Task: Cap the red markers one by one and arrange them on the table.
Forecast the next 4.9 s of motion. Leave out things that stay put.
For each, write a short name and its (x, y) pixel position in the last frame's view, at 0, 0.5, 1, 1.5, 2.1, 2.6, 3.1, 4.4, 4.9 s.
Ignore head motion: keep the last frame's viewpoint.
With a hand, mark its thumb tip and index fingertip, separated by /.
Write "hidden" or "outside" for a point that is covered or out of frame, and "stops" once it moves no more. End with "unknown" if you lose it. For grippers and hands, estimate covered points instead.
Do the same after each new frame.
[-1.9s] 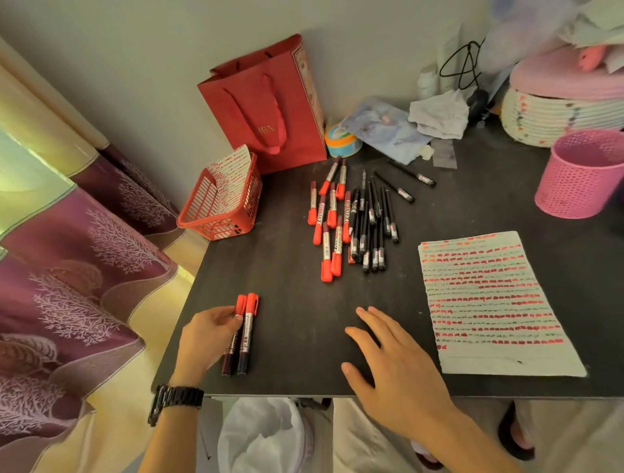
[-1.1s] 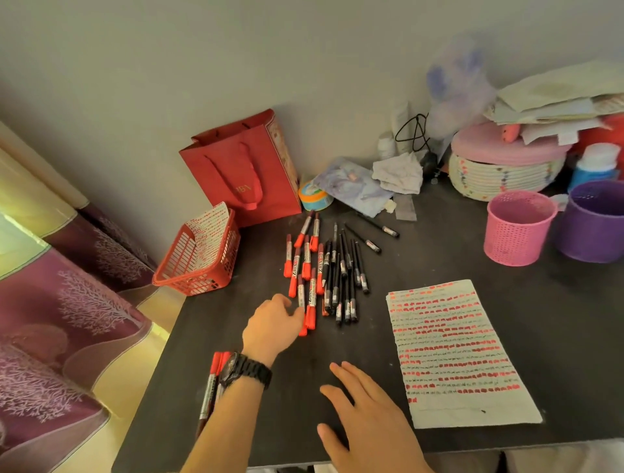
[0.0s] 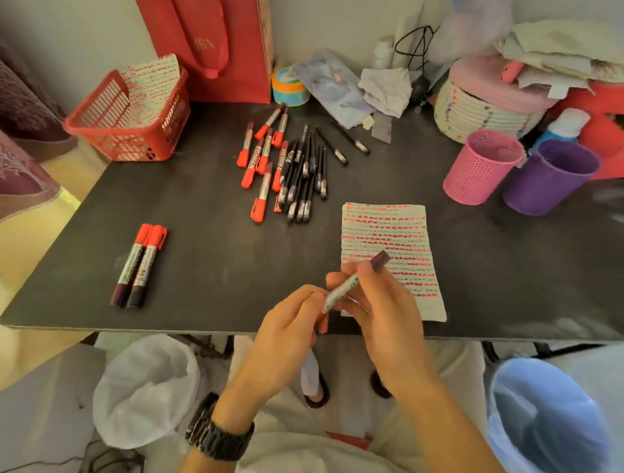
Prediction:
red marker: (349, 285) (403, 353) (436, 354) (433, 272) (402, 269) (400, 278) (395, 277) (396, 276) (408, 271)
red marker cap: (321, 314) (347, 350) (375, 389) (331, 274) (329, 274) (328, 273) (328, 273) (328, 274) (323, 271)
left hand: (317, 292)/(332, 316) (369, 326)/(353, 377) (366, 358)/(357, 416) (349, 293)/(333, 282) (355, 304)/(333, 279) (355, 304)/(333, 280) (355, 303)/(334, 281) (355, 304)/(332, 283) (350, 290)/(331, 280)
right hand: (362, 263)/(339, 266) (422, 300)/(434, 343) (436, 294)/(463, 338) (474, 240)/(411, 257) (389, 239)/(374, 261) (369, 267)/(375, 285) (366, 268)/(370, 283) (365, 268)/(367, 280) (375, 249)/(381, 264)

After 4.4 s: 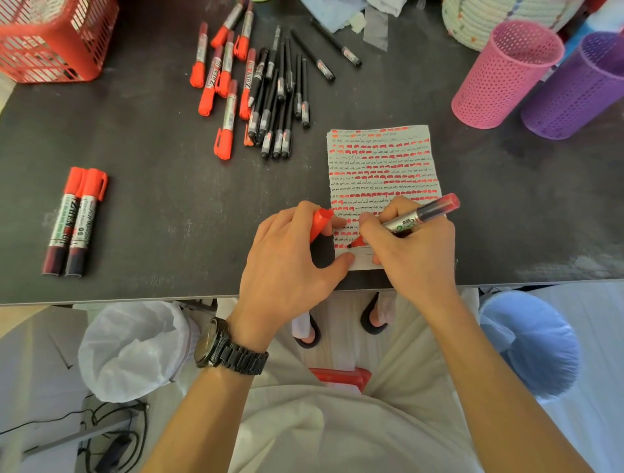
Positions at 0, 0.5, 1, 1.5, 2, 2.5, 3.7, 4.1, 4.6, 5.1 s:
red marker: (404, 221) (422, 214) (415, 206) (411, 206) (385, 221) (389, 214) (319, 309) (314, 318) (264, 258) (126, 252)
red marker cap: (320, 222) (313, 219) (313, 210) (323, 216) (335, 231) (331, 224) (297, 282) (295, 293) (228, 238) (91, 193)
left hand: (352, 256)/(325, 233) (347, 241)/(323, 230) (325, 216)/(318, 193) (333, 224)/(333, 209) (327, 218)/(347, 213) (363, 226)/(364, 200) (247, 181)/(245, 238) (251, 191)/(249, 251) (233, 223)/(251, 220) (146, 215)/(103, 161)
right hand: (364, 212)/(368, 228) (378, 189)/(385, 207) (413, 185)/(397, 194) (429, 174)/(394, 178) (387, 193)/(378, 191) (420, 170)/(382, 184) (344, 306)/(311, 329) (336, 306)/(300, 335) (292, 261)/(280, 271) (156, 266)/(150, 259)

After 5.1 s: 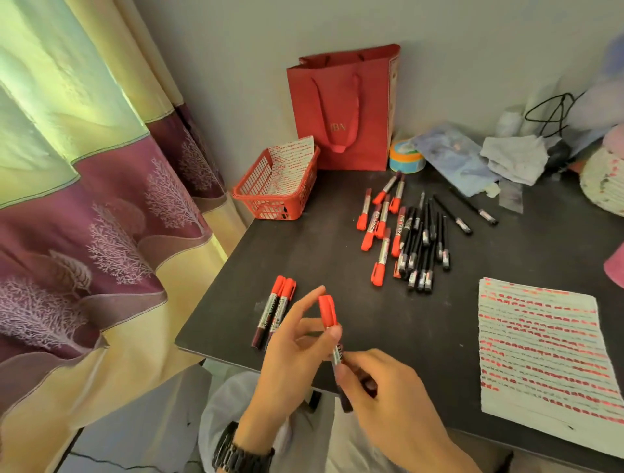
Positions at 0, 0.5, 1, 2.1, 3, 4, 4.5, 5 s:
red marker: (336, 353) (252, 313) (259, 308) stops
red marker: (381, 257) (381, 257) (381, 257) (362, 259) (528, 408) outside outside (610, 390)
red marker cap: (328, 311) (260, 285) (271, 282) stops
red marker cap: (377, 275) (377, 275) (377, 275) (346, 267) (473, 415) outside (466, 390) (456, 370)
paper sheet with red and black marks: (548, 357) (548, 357) (548, 357) (548, 357) (548, 357) (548, 357) (548, 357) (522, 355)
left hand: (340, 326)/(327, 288) (263, 294)/(259, 284) (269, 288)/(269, 278) (352, 263)/(342, 266) (461, 373)/(462, 439) (539, 433)/outside (461, 360)/(458, 417) (490, 408)/(474, 374)
right hand: (337, 365)/(330, 357) (350, 373)/(356, 342) (355, 375)/(356, 354) (351, 366)/(353, 332) (544, 374)/(519, 366) outside outside (623, 351)/(573, 368)

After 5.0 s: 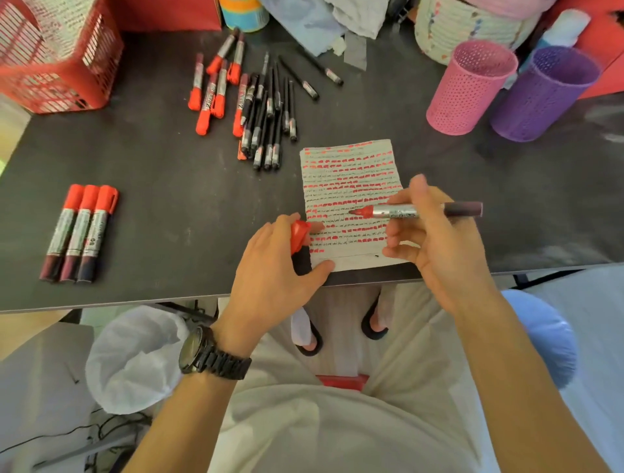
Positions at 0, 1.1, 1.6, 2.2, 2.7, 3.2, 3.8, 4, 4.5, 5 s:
red marker: (414, 211) (374, 224) (373, 224) (375, 226) (375, 224) (387, 215) (390, 215) (395, 233) (390, 291) (361, 314)
red marker cap: (299, 235) (298, 234) (299, 234) (299, 235) (299, 235) (299, 232) (290, 230) (272, 229) (300, 305) (313, 321)
left hand: (333, 260)/(314, 234) (334, 266)/(306, 222) (333, 265)/(305, 225) (332, 265)/(307, 224) (334, 264)/(310, 224) (333, 262)/(312, 222) (322, 248)/(310, 239) (283, 233)/(291, 253) (296, 294)/(300, 313) (310, 295)/(319, 322)
right hand: (421, 170)/(388, 200) (349, 215)/(354, 232) (347, 217)/(352, 234) (351, 218)/(355, 234) (351, 217)/(354, 231) (364, 194)/(370, 217) (391, 206)/(370, 203) (406, 214)/(375, 217) (404, 255)/(376, 259) (364, 288)/(356, 313)

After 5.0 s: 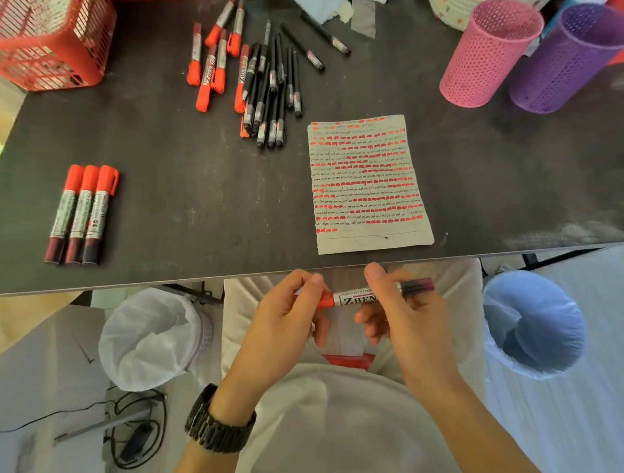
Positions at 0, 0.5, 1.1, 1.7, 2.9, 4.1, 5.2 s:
red marker: (371, 294) (356, 325) (355, 327) (320, 311) (318, 301) (15, 219) hidden
red marker cap: (321, 300) (322, 319) (323, 316) (301, 287) (275, 279) outside hidden
left hand: (317, 275)/(326, 302) (317, 288)/(330, 319) (329, 279)/(336, 303) (274, 197)/(257, 250) (275, 204)/(266, 250) (6, 168)/outside (114, 181)/(98, 154)
right hand: (373, 267)/(364, 293) (373, 307)/(369, 343) (368, 316)/(353, 355) (335, 301)/(315, 347) (330, 283)/(307, 328) (203, 258)/(211, 232) (203, 258)/(201, 232)

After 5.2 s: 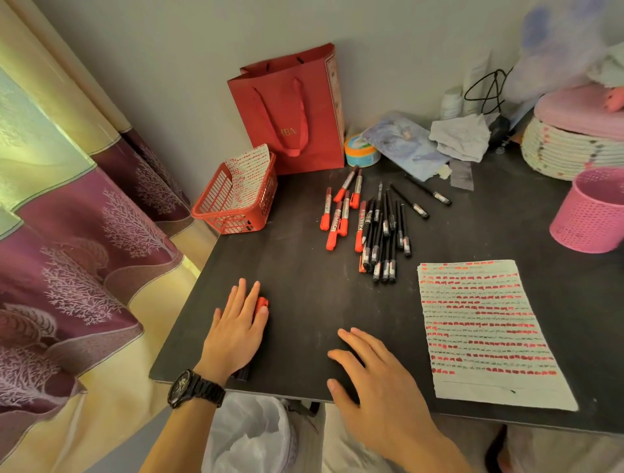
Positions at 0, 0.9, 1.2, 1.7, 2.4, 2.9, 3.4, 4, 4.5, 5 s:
red marker: (327, 209) (329, 208) (318, 216) (295, 234) (482, 387) (551, 461) outside (547, 351) (523, 354) (514, 353)
red marker cap: (325, 222) (327, 221) (315, 233) (290, 258) (442, 420) (499, 460) (414, 440) (424, 357) stops
left hand: (267, 304)/(257, 281) (321, 225)/(329, 206) (311, 233)/(312, 232) (286, 260)/(291, 257) (431, 382)/(467, 441) (483, 437)/outside (410, 421)/(413, 458) (455, 378)/(432, 342) (458, 381)/(436, 344) (463, 382)/(435, 346)
right hand: (327, 381)/(325, 354) (331, 381)/(328, 358) (331, 379)/(327, 356) (330, 376)/(323, 354) (488, 381)/(469, 365) (560, 412)/(573, 460) outside (508, 317)/(502, 338) (478, 337)/(493, 358) (477, 338)/(487, 357)

